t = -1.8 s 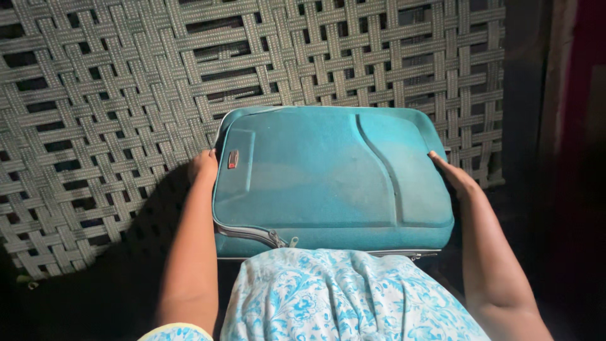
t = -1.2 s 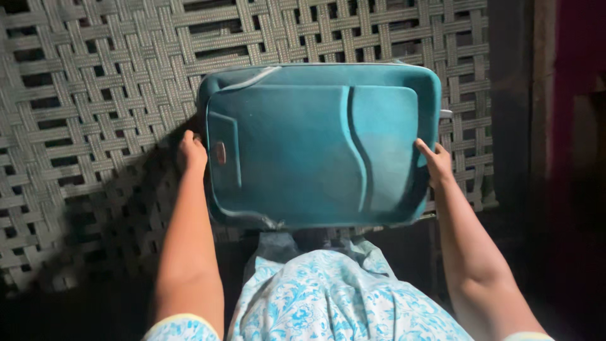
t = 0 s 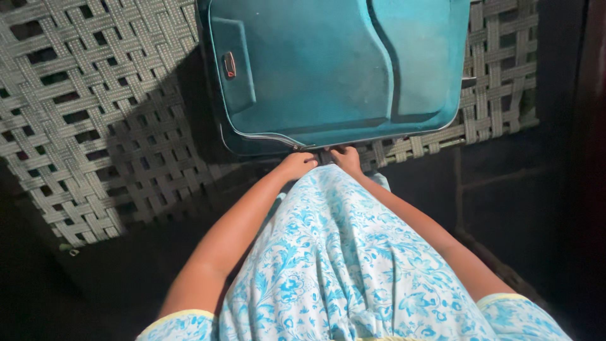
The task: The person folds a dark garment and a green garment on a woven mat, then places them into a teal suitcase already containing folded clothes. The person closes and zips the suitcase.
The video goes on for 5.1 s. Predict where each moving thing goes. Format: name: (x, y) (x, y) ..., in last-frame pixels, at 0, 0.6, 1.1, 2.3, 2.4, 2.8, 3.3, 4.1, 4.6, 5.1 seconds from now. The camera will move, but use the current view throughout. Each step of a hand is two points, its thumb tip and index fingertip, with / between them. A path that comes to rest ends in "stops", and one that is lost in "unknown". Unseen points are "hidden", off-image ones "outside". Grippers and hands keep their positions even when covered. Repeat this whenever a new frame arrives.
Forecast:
teal suitcase: (336, 59) (323, 58) (317, 51) (314, 57) (313, 58) (300, 62) (308, 56) (321, 45) (310, 43) (294, 49)
left hand: (316, 163)/(312, 159) (296, 157)/(294, 154) (289, 145)/(277, 145) (259, 142)/(248, 141) (256, 143)/(246, 142) (250, 147)/(243, 147) (230, 150)/(211, 144) (239, 149)/(226, 143) (195, 131)/(197, 135) (168, 62)/(172, 69)
right hand: (331, 150)/(331, 148) (391, 131)/(397, 127) (398, 125)/(398, 124) (447, 94)/(452, 95) (447, 82)/(450, 83) (401, 113)/(403, 116) (343, 127)/(340, 133) (340, 139)/(340, 144) (332, 132)/(330, 141) (329, 132)/(327, 144)

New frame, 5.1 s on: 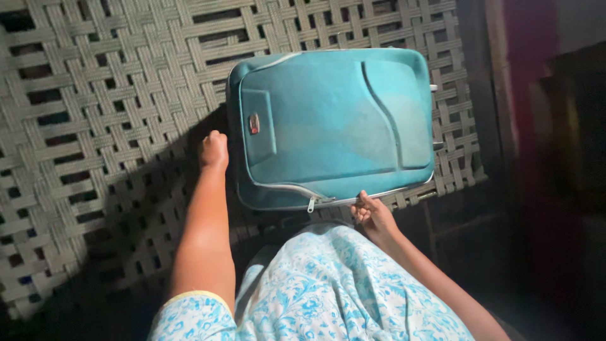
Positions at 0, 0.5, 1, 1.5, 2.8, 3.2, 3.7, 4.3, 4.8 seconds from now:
teal suitcase: (331, 128) (362, 112) (398, 100) (408, 91) (388, 103) (368, 121) (357, 123) (332, 109) (324, 108)
left hand: (220, 136)/(220, 141) (245, 156)/(239, 145) (332, 190)/(308, 152) (331, 192)/(305, 145) (309, 195)/(303, 153) (303, 204)/(300, 168) (285, 213)/(288, 192) (222, 145)/(224, 121) (219, 156)/(221, 154)
right hand: (364, 192)/(362, 202) (382, 186)/(377, 188) (452, 156)/(451, 134) (450, 143)/(449, 135) (442, 191)/(441, 183) (414, 198)/(417, 191) (371, 199)/(374, 194) (361, 200)/(365, 186) (358, 196)/(361, 190)

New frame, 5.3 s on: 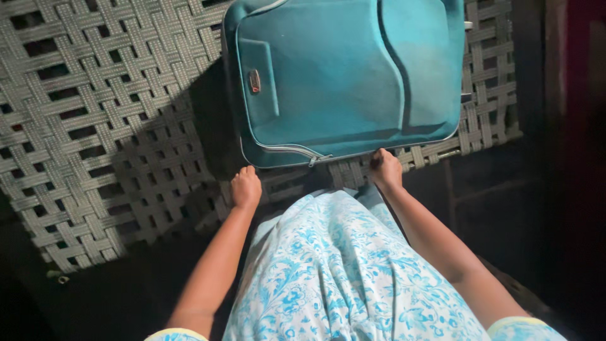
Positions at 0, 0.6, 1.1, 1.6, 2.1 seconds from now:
teal suitcase: (345, 74) (386, 75) (399, 76) (378, 92) (378, 92)
left hand: (257, 175)/(253, 173) (369, 160)/(364, 160) (363, 163)/(361, 161) (328, 167)/(317, 152) (279, 180)/(271, 159)
right hand: (374, 162)/(376, 159) (375, 161)/(380, 158) (371, 162)/(375, 158) (396, 165)/(390, 159) (572, 232)/(543, 202)

